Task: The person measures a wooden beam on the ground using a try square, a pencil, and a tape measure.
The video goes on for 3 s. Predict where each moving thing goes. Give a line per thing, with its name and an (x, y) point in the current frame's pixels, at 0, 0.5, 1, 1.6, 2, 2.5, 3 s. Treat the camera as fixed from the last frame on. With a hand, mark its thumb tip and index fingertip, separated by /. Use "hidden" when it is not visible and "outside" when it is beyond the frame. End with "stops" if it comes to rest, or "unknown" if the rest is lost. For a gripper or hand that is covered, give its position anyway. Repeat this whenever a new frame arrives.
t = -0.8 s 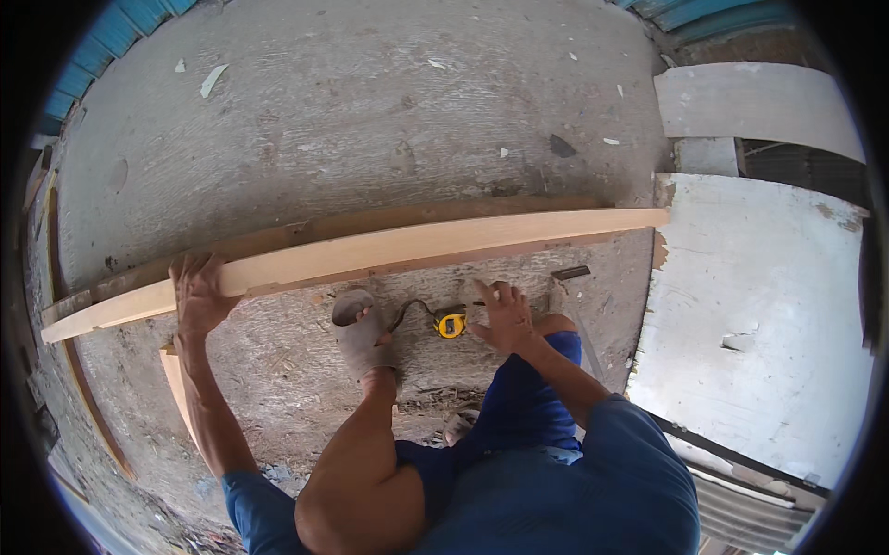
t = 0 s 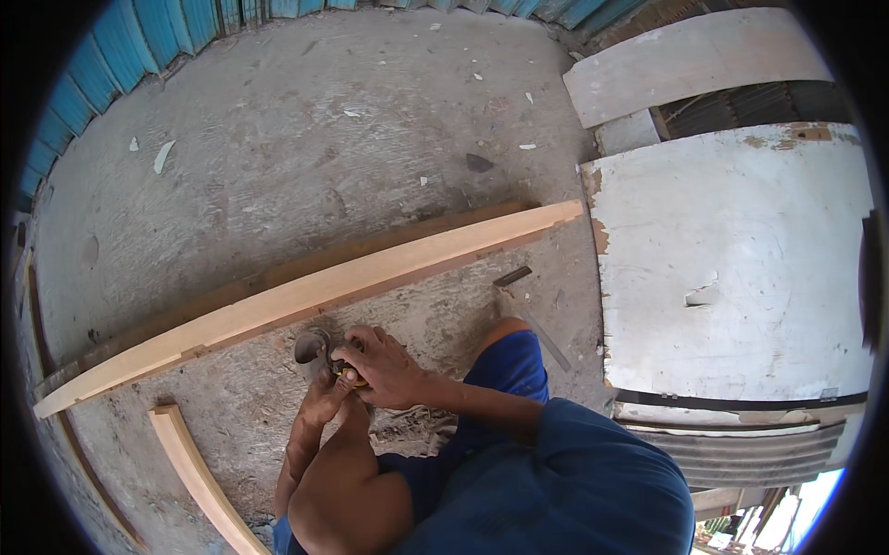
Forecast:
yellow and black tape measure: (347, 372) (349, 342) (366, 339) (418, 346) (413, 328) (474, 239) (467, 230)
left hand: (345, 373)/(348, 355) (357, 364)/(332, 343) (380, 359)/(379, 344) (427, 359)/(427, 331) (402, 344)/(390, 332) (189, 353)/(187, 357) (182, 339)/(173, 327)
right hand: (355, 391)/(337, 349) (346, 348)/(354, 334) (378, 364)/(392, 326) (422, 342)/(404, 331) (408, 352)/(413, 323) (461, 253)/(466, 236) (455, 239)/(459, 224)

